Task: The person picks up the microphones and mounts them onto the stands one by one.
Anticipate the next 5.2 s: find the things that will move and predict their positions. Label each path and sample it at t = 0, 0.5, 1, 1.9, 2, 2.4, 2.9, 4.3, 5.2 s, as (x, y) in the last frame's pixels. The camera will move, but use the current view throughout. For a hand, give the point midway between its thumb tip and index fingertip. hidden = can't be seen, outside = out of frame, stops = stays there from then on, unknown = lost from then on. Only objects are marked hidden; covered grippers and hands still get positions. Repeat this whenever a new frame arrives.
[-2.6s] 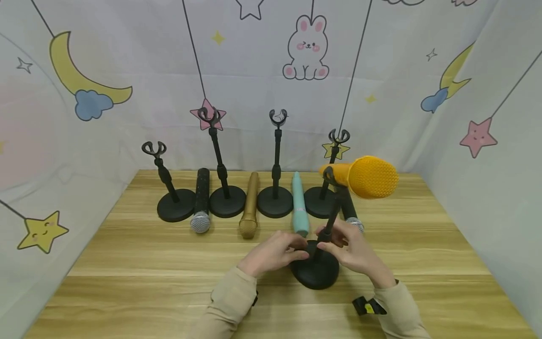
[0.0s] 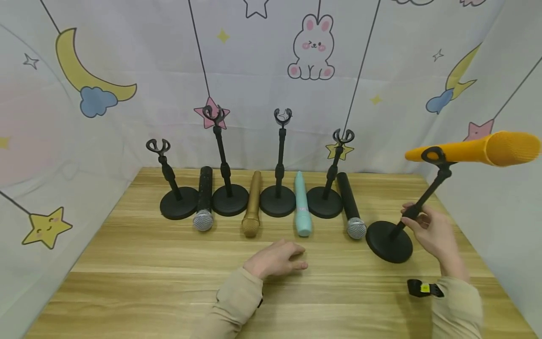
orange microphone: (476, 151) (467, 139) (458, 131) (448, 119) stops
tall black microphone stand: (412, 212) (409, 202) (406, 194) (401, 183) (400, 183) (399, 181) (399, 179) (405, 175) (405, 175)
right hand: (394, 211) (394, 200) (391, 193) (386, 183) (386, 182) (386, 181) (386, 181) (352, 210) (346, 209)

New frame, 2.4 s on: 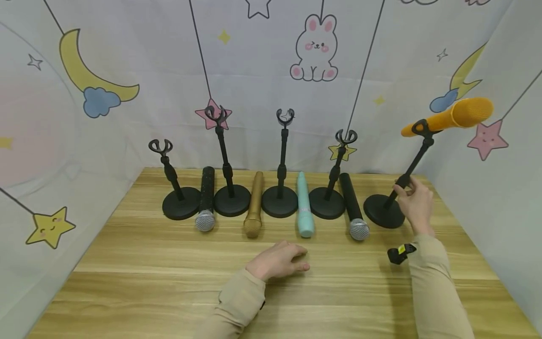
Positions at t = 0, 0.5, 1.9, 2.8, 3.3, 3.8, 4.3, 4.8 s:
black microphone with silver head: (352, 206) (352, 206) (352, 206) (353, 207) (363, 198) (384, 191) (382, 203) (383, 206)
left hand: (304, 258) (304, 258) (304, 254) (306, 247) (306, 246) (316, 245) (318, 194) (327, 169)
right hand: (389, 181) (389, 181) (354, 211) (349, 210) (351, 198) (369, 187) (366, 191) (364, 194)

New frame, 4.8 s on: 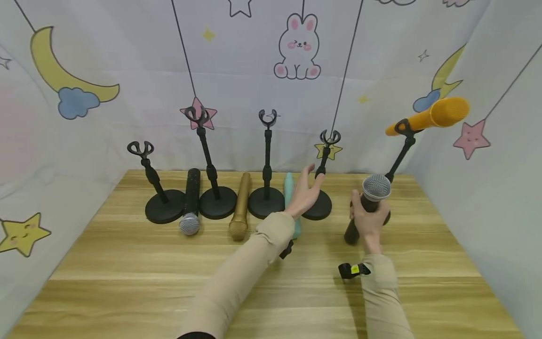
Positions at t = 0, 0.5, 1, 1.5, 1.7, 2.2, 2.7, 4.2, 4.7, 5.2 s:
black microphone with silver head: (367, 206) (367, 206) (371, 205) (373, 205) (374, 206) (375, 205) (371, 204) (343, 180) stops
short black microphone stand: (321, 175) (321, 176) (325, 182) (329, 195) (330, 202) (327, 218) (322, 227) stops
left hand: (313, 169) (321, 168) (325, 177) (329, 192) (331, 199) (329, 218) (324, 228) stops
right hand: (349, 195) (350, 197) (355, 196) (356, 196) (357, 195) (359, 195) (354, 194) (319, 169) stops

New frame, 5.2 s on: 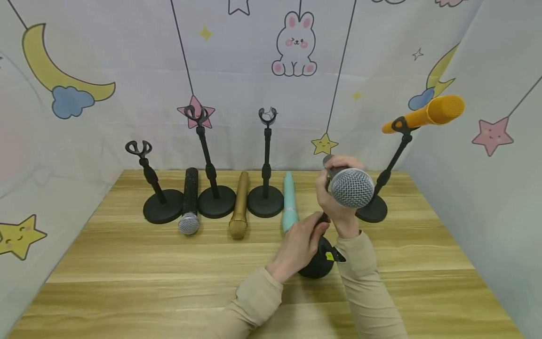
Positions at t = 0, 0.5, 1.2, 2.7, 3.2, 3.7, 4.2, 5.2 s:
black microphone with silver head: (345, 180) (343, 181) (341, 189) (346, 196) (348, 196) (340, 205) stops
right hand: (323, 165) (321, 164) (322, 164) (315, 181) (316, 183) (312, 189) stops

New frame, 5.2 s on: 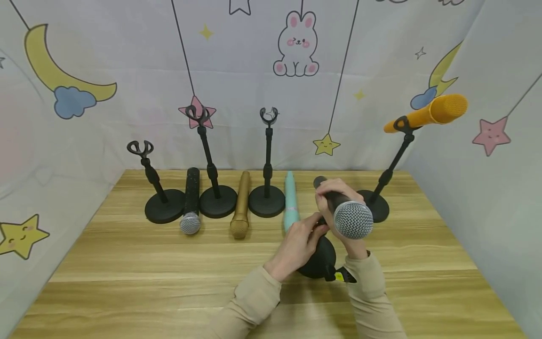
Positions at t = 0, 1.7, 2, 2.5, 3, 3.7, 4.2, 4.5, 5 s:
black microphone with silver head: (342, 206) (338, 204) (338, 203) (346, 203) (353, 193) (353, 177) (351, 167) (350, 163) (348, 155)
short black microphone stand: (322, 229) (321, 234) (321, 233) (326, 232) (332, 223) (334, 208) (333, 198) (333, 193) (332, 184)
left hand: (323, 225) (312, 244) (312, 246) (309, 243) (307, 249) (307, 255) (308, 258) stops

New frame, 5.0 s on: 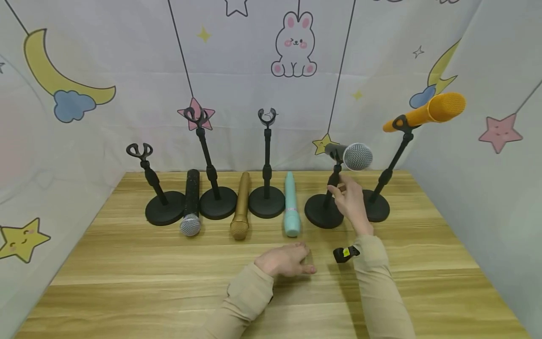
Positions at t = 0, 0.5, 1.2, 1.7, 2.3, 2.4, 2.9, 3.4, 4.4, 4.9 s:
light blue microphone: (291, 204) (291, 204) (291, 204) (291, 204) (291, 204) (291, 204) (291, 204) (292, 205) (293, 207) (303, 196)
left hand: (308, 260) (305, 268) (308, 259) (303, 269) (297, 259) (290, 253) (264, 202) (254, 191) (258, 196) (263, 197)
right hand: (324, 183) (325, 176) (326, 174) (330, 170) (303, 194) (299, 199) (289, 204) (289, 205) (289, 206) (292, 195)

